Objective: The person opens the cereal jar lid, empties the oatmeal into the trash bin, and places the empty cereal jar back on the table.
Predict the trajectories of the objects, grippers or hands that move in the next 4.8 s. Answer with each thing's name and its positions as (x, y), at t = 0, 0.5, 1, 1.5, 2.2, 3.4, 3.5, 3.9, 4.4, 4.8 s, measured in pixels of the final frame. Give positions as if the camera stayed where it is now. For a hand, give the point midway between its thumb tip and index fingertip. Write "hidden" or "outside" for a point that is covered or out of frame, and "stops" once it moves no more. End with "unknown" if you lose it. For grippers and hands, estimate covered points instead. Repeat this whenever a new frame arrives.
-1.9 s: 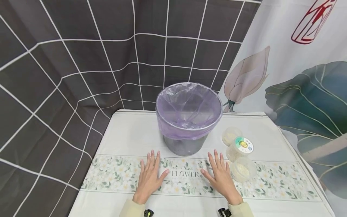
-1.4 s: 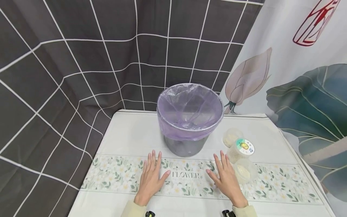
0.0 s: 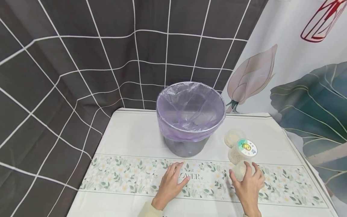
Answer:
clear plastic oatmeal jar: (243, 171) (243, 171) (243, 172) (224, 173) (208, 177) (199, 176) (198, 176) (195, 175) (193, 176) (192, 179)
clear plastic jar lid: (245, 170) (245, 170) (245, 169) (227, 171) (210, 174) (201, 173) (201, 173) (199, 174) (199, 175) (199, 177)
left hand: (189, 171) (199, 173) (204, 175) (207, 176) (209, 178) (200, 174) (198, 174) (195, 175) (195, 177) (195, 180)
right hand: (241, 169) (245, 170) (248, 170) (229, 170) (210, 174) (201, 172) (201, 172) (198, 171) (198, 172) (198, 175)

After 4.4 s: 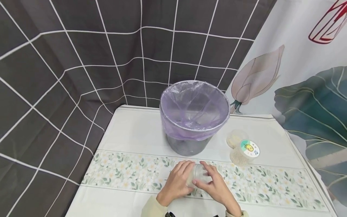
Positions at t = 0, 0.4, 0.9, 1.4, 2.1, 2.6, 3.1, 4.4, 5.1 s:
right hand: (200, 172) (200, 174) (200, 175) (201, 176) (201, 179) (202, 177) (203, 168) (194, 177) (196, 173)

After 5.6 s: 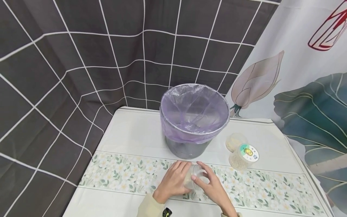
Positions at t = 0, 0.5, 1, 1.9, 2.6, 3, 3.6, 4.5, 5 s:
right hand: (198, 170) (198, 169) (197, 170) (194, 174) (192, 177) (191, 179) (193, 176) (196, 174) (194, 177)

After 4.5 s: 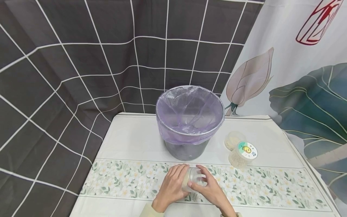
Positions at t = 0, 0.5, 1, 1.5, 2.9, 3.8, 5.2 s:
right hand: (196, 175) (194, 178) (192, 180) (192, 180) (195, 176) (195, 179) (192, 184)

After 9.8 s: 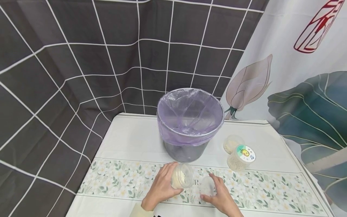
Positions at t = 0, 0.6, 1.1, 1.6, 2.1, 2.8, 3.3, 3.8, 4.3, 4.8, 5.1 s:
clear plastic oatmeal jar: (181, 176) (180, 175) (180, 173) (179, 172) (178, 171) (177, 170) (177, 169) (176, 167) (176, 167) (175, 166) (175, 165)
clear plastic jar lid: (207, 186) (212, 186) (216, 185) stops
left hand: (183, 178) (182, 176) (181, 174) (180, 173) (180, 171) (180, 170) (179, 170) (179, 168) (178, 168) stops
right hand: (208, 186) (212, 186) (219, 185) (222, 184) (223, 184) (221, 186) (221, 186) (222, 182) (222, 176) (221, 171) (220, 167)

